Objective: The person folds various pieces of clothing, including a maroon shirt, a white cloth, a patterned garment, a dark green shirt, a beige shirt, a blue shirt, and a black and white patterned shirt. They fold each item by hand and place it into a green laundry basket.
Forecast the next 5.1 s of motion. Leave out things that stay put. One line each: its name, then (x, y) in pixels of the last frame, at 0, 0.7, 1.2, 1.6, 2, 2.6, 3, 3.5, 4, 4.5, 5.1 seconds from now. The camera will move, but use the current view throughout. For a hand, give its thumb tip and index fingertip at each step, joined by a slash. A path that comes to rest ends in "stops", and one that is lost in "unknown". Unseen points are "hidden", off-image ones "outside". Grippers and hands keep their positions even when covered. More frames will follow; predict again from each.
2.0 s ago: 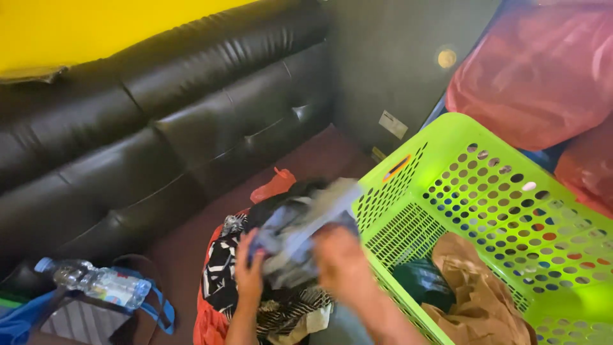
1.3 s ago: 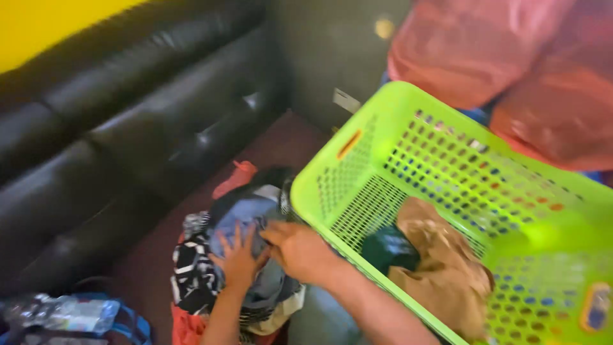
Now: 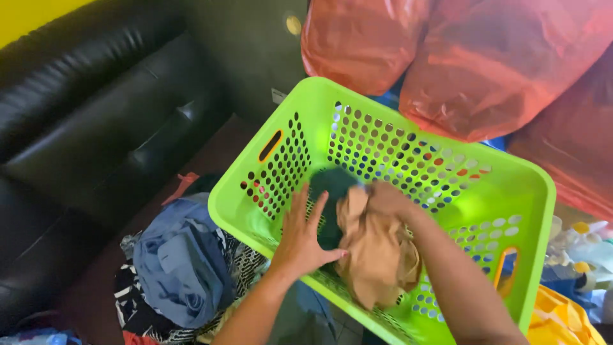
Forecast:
beige shirt: (375, 251) outside (164, 292) (172, 272) (160, 292) (160, 292) (165, 288) (187, 246) (155, 274) stops
dark green shirt: (330, 196) outside (152, 248) (165, 228) (161, 228) (137, 252) (168, 247) (262, 190) (384, 207) (390, 245) (328, 291)
left hand: (343, 253)/(322, 189) (124, 310)/(153, 237) (182, 286)/(170, 254) (210, 256)/(191, 228) (192, 257)/(165, 240) (182, 260)/(164, 238) (239, 298)/(230, 276) (247, 233)/(240, 225) (231, 286)/(227, 285) (356, 263)/(349, 230) (337, 238)/(354, 221)
right hand: (364, 205)/(364, 200) (125, 283)/(62, 229) (210, 255)/(199, 229) (206, 255)/(201, 228) (220, 245)/(208, 221) (215, 272)/(205, 253) (212, 230)/(209, 226) (350, 145)/(314, 160) (446, 152)/(429, 155) (456, 215)/(444, 195) (338, 324)/(330, 295)

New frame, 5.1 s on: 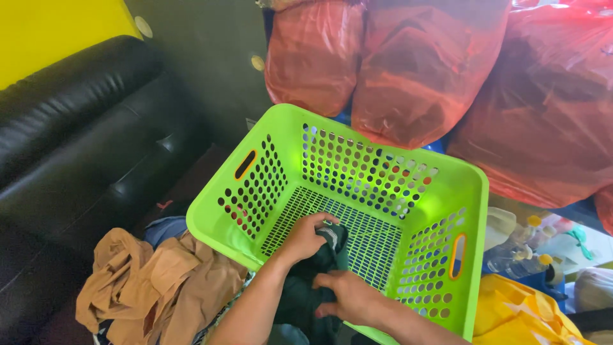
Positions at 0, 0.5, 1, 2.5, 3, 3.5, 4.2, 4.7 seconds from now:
dark green shirt: (314, 283) (360, 239) (343, 257) (363, 246) (365, 239) (356, 260) (353, 259) (365, 240)
left hand: (321, 239)/(336, 222) (320, 200)/(326, 176) (349, 218)/(354, 194) (345, 231)/(341, 219) (336, 227)/(331, 219) (353, 245)/(352, 226) (360, 234)/(366, 220) (353, 220)/(354, 213)
right hand: (324, 312)/(316, 288) (421, 226)/(415, 215) (368, 224)/(360, 206) (408, 211)/(409, 196) (401, 206)/(407, 202) (370, 235)/(369, 223) (360, 237)/(358, 219) (399, 206)/(405, 200)

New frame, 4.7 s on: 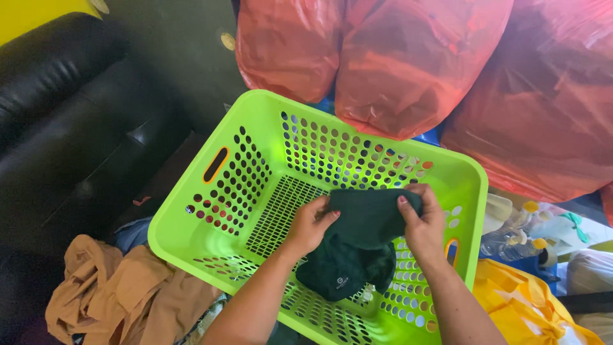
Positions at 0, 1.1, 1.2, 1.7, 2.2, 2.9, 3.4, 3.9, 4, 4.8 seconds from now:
dark green shirt: (356, 240) (378, 247) (382, 245) (353, 242) (353, 243) (364, 237) (357, 239) (350, 254) (364, 246) (355, 255)
left hand: (343, 216)/(344, 209) (360, 260)/(357, 240) (366, 262)/(357, 241) (335, 219)/(336, 200) (326, 220)/(326, 203) (335, 224)/(330, 196) (324, 215)/(328, 198) (356, 232)/(348, 214) (350, 248)/(341, 221) (350, 247)/(347, 211)
right hand: (394, 202)/(400, 195) (422, 197)/(417, 191) (422, 203)/(415, 196) (408, 200)/(435, 158) (381, 206)/(376, 197) (415, 192)/(418, 183) (397, 201)/(393, 196) (353, 226)/(351, 196) (402, 192)/(400, 188) (364, 216)/(363, 202)

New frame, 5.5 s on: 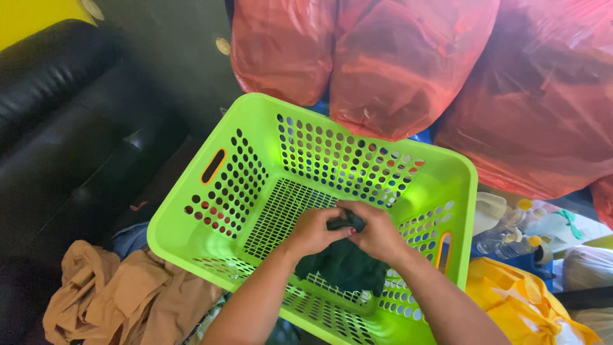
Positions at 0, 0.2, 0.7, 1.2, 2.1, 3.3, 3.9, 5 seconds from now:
dark green shirt: (345, 259) (350, 252) (354, 230) (364, 235) (366, 244) (366, 237) (346, 247) (356, 231)
left hand: (348, 232)/(347, 224) (336, 228)/(336, 212) (312, 196)/(319, 185) (338, 233)/(340, 213) (351, 250)/(351, 221) (331, 226)/(334, 209) (347, 229)/(347, 207) (320, 208)/(326, 195)
right hand: (342, 236)/(337, 201) (361, 218)/(356, 201) (402, 190)/(404, 183) (392, 205)/(381, 187) (383, 199)/(382, 193) (400, 196)/(400, 182) (345, 234)/(342, 189) (384, 207)/(387, 193)

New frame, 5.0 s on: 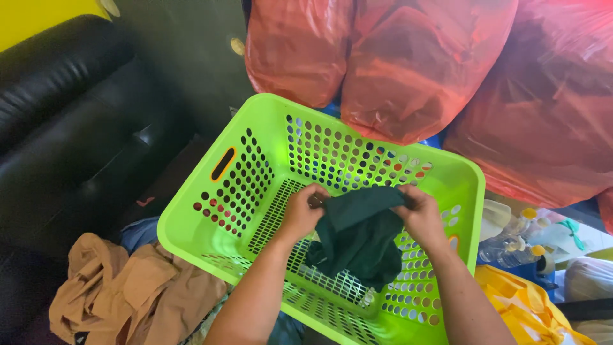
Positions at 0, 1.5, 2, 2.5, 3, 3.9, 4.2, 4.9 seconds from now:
dark green shirt: (359, 235) (361, 251) (371, 227) (351, 254) (367, 227) (379, 249) (376, 245) (350, 239)
left hand: (324, 211)/(330, 198) (354, 227)/(354, 222) (332, 207)/(335, 199) (350, 231)/(347, 206) (309, 198)/(309, 184) (353, 261)/(357, 205) (360, 247)/(351, 239) (346, 218)/(342, 207)
right hand: (388, 212)/(391, 198) (363, 239)/(353, 191) (421, 202)/(417, 184) (370, 229)/(353, 205) (422, 196)/(425, 180) (410, 220)/(420, 219) (416, 203)/(425, 194) (372, 221)/(373, 192)

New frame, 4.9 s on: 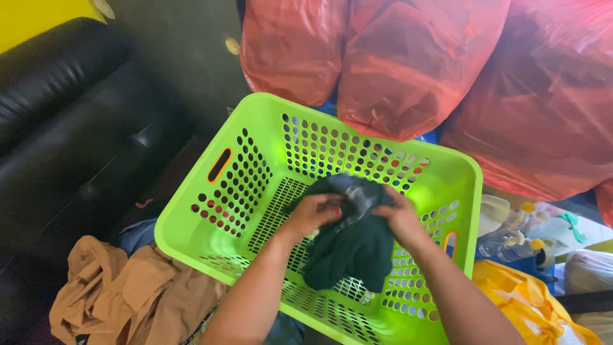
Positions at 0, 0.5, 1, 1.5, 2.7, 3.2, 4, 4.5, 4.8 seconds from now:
beige shirt: (134, 292) (134, 292) (134, 292) (134, 292) (74, 316) (116, 304) (140, 306) (325, 217) (298, 272)
dark green shirt: (350, 235) (377, 233) (348, 217) (354, 224) (308, 232) (308, 232) (308, 232) hidden hidden
left hand: (344, 213)/(341, 202) (361, 236)/(358, 221) (343, 195)/(341, 193) (335, 196)/(320, 181) (120, 329)/(86, 330) (178, 330)/(141, 315) (157, 326)/(142, 323) (249, 259)/(232, 238) (291, 198)/(282, 197)
right hand: (371, 216)/(371, 186) (414, 178)/(414, 173) (351, 231)/(361, 180) (373, 222)/(379, 182) (177, 295)/(139, 263) (203, 275)/(180, 252) (208, 238)/(194, 234) (425, 143)/(420, 141) (376, 206)/(383, 175)

